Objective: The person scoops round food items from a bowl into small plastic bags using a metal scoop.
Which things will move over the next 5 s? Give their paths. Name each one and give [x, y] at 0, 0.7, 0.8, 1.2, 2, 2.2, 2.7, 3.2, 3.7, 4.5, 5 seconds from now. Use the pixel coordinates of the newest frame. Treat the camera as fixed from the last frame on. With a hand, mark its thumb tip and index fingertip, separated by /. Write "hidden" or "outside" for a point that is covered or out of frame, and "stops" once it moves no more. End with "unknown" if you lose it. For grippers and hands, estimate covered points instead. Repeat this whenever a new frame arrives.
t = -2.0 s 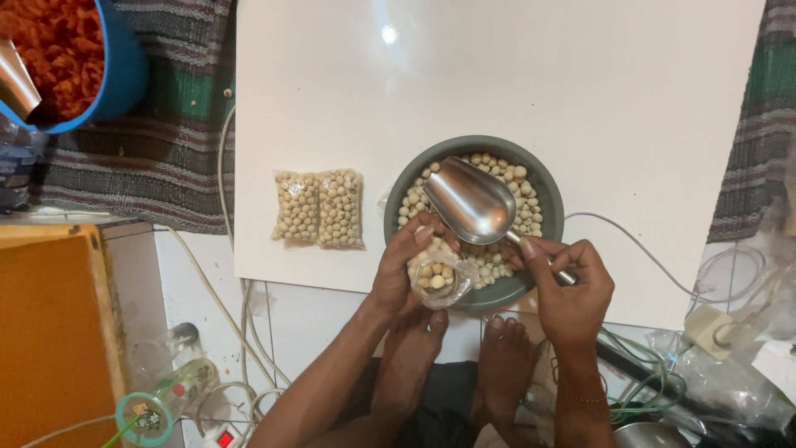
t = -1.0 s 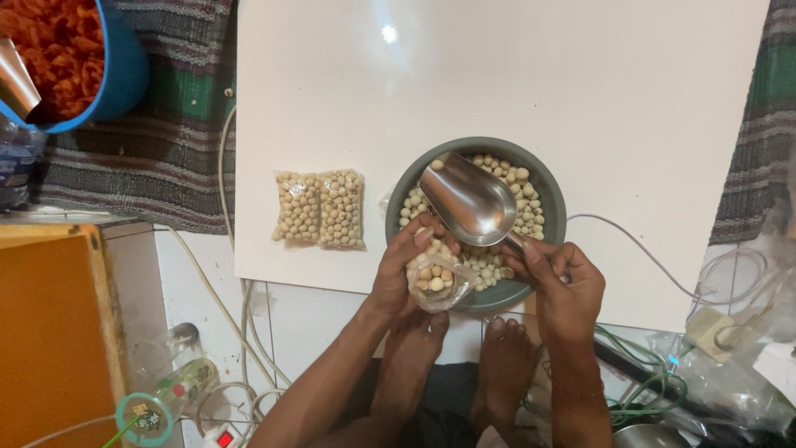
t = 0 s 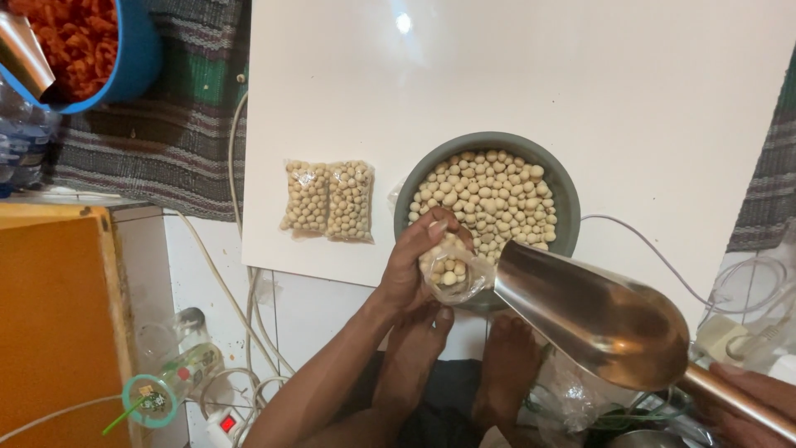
metal scoop: [604, 264] [623, 235] [585, 214] [563, 238] [546, 241] [542, 240] [628, 258] [640, 330] [531, 248] [523, 238] [621, 225]
open clear plastic bag of round snacks: [453, 268] [441, 267] [439, 266] [433, 265] [419, 263] [418, 262] [440, 254] [450, 261] [429, 259] [430, 257] [436, 252]
left hand: [444, 227]/[451, 229] [435, 227]/[445, 229] [434, 226]/[444, 228] [427, 225]/[441, 227] [403, 228]/[425, 224] [402, 229]/[423, 224] [419, 221]/[435, 215] [430, 223]/[446, 215] [410, 226]/[432, 217] [406, 222]/[436, 213] [408, 218]/[436, 209]

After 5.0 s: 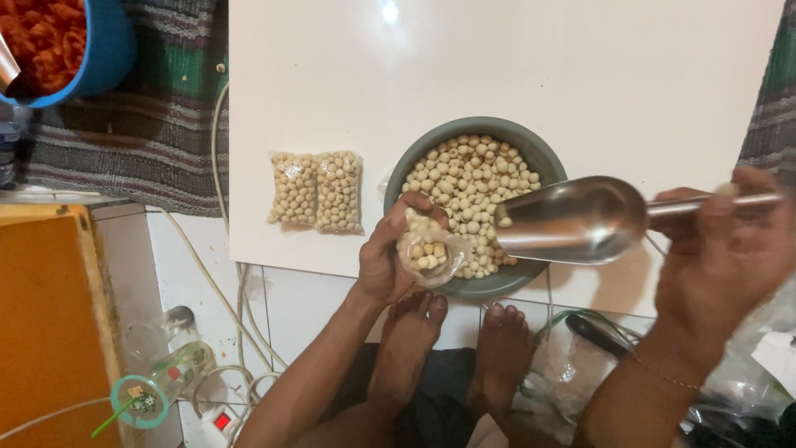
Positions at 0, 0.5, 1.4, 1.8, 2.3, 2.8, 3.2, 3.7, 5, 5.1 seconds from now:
metal scoop: [614, 218] [649, 256] [512, 234] [538, 261] [536, 226] [548, 224] [615, 236] [582, 242] [523, 224] [536, 226]
open clear plastic bag of round snacks: [429, 250] [433, 249] [385, 246] [392, 245] [392, 246] [393, 245] [423, 239] [419, 239] [398, 238] [397, 241]
left hand: [399, 217]/[427, 206] [403, 220]/[430, 205] [346, 211]/[394, 205] [355, 211]/[396, 206] [355, 212]/[397, 207] [357, 212]/[398, 208] [389, 217]/[412, 204] [394, 214]/[416, 206] [370, 214]/[402, 203] [370, 214]/[403, 205]
right hand: [732, 197]/[750, 175] [779, 255]/[730, 248] [582, 224]/[609, 209] [587, 256]/[626, 241] [589, 210]/[622, 199] [618, 200]/[632, 186] [740, 220]/[740, 207] [736, 234]/[735, 219] [583, 202]/[600, 202] [603, 202]/[627, 205]

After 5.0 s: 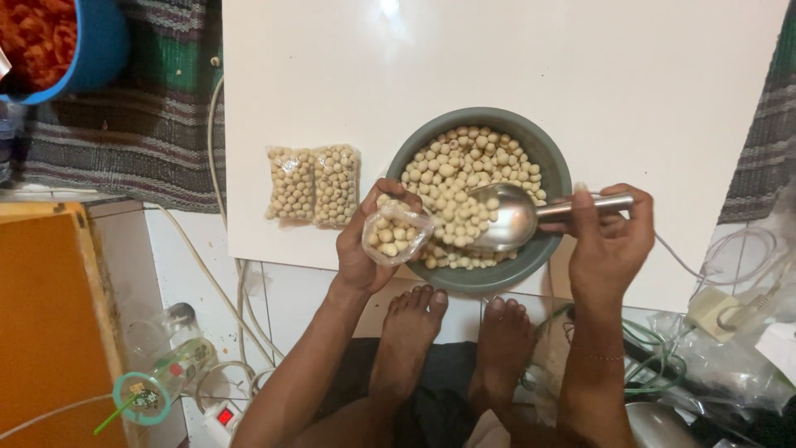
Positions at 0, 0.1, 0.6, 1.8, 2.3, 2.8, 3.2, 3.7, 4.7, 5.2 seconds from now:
metal scoop: [522, 215] [535, 217] [591, 208] [526, 221] [534, 206] [542, 225] [521, 212] [527, 209] [560, 212] [527, 206]
right hand: [583, 192]/[601, 192] [603, 192]/[628, 194] [663, 208]/[711, 213] [587, 206]/[610, 201] [605, 205]/[626, 205] [605, 229]/[647, 231] [587, 200]/[610, 202] [599, 194]/[617, 193] [627, 205]/[672, 213] [581, 208]/[615, 209]

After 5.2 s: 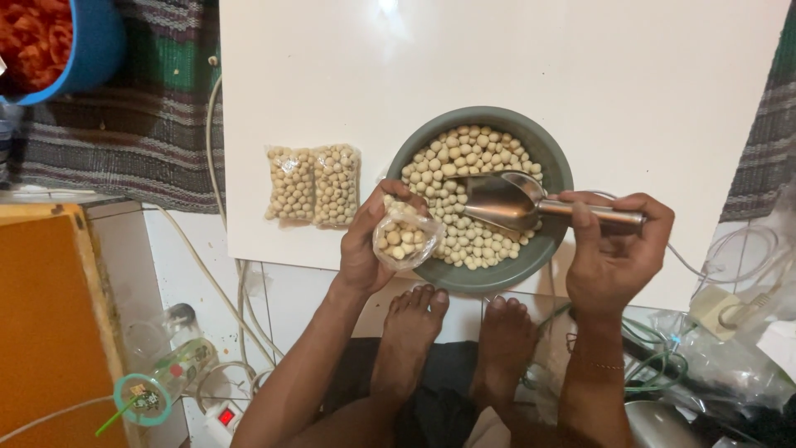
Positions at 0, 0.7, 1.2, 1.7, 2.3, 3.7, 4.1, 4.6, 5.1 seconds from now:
metal scoop: [529, 204] [512, 206] [540, 205] [543, 214] [517, 210] [626, 238] [530, 231] [570, 221] [554, 195]
right hand: [583, 207]/[618, 207] [564, 195]/[595, 193] [616, 195]/[630, 192] [599, 219]/[642, 218] [566, 211]/[597, 205] [769, 259]/[690, 246] [559, 215]/[589, 202] [624, 197]/[669, 203] [624, 193]/[660, 202]

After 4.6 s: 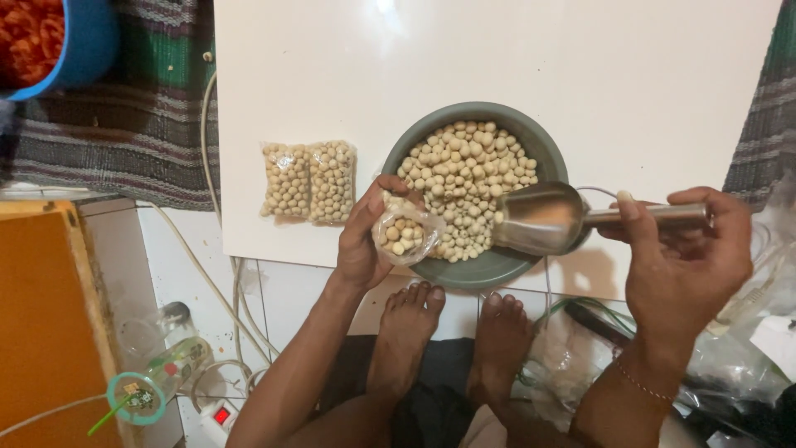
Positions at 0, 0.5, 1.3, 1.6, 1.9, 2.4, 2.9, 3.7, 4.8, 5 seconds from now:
metal scoop: [572, 219] [556, 193] [557, 206] [557, 210] [541, 210] [551, 211] [588, 251] [540, 191] [527, 206] [523, 199]
right hand: [626, 195]/[672, 201] [627, 191]/[662, 200] [636, 206]/[659, 215] [629, 213]/[660, 220] [608, 213]/[632, 221] [636, 210]/[650, 210] [725, 281]/[703, 241] [613, 192]/[630, 196] [579, 214]/[616, 214] [589, 195]/[612, 197]

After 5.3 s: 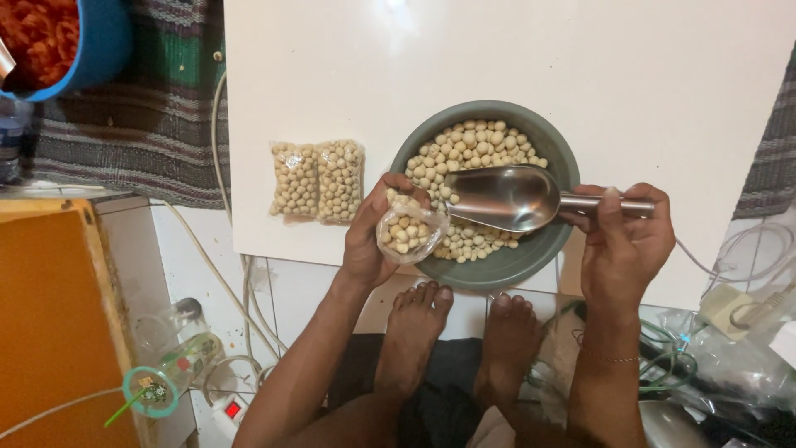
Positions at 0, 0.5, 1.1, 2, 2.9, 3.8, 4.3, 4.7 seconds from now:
metal scoop: [535, 200] [593, 184] [571, 249] [548, 216] [584, 257] [516, 207] stops
open clear plastic bag of round snacks: [409, 228] [414, 226] [423, 227] [412, 229] [425, 223] [465, 225] [476, 223] [479, 202]
left hand: [382, 200]/[407, 188] [386, 196]/[410, 188] [398, 196]/[417, 186] [384, 201]/[408, 190] [407, 196]/[420, 187] [452, 179]/[473, 173] [470, 177]/[469, 169] [477, 153]/[476, 146]
right hand: [611, 193]/[626, 194] [685, 169]/[705, 173] [755, 281]/[704, 243] [625, 206]/[643, 209] [734, 302]/[678, 259] [483, 267]/[493, 233] [529, 246]/[525, 181] [534, 209]/[538, 181]

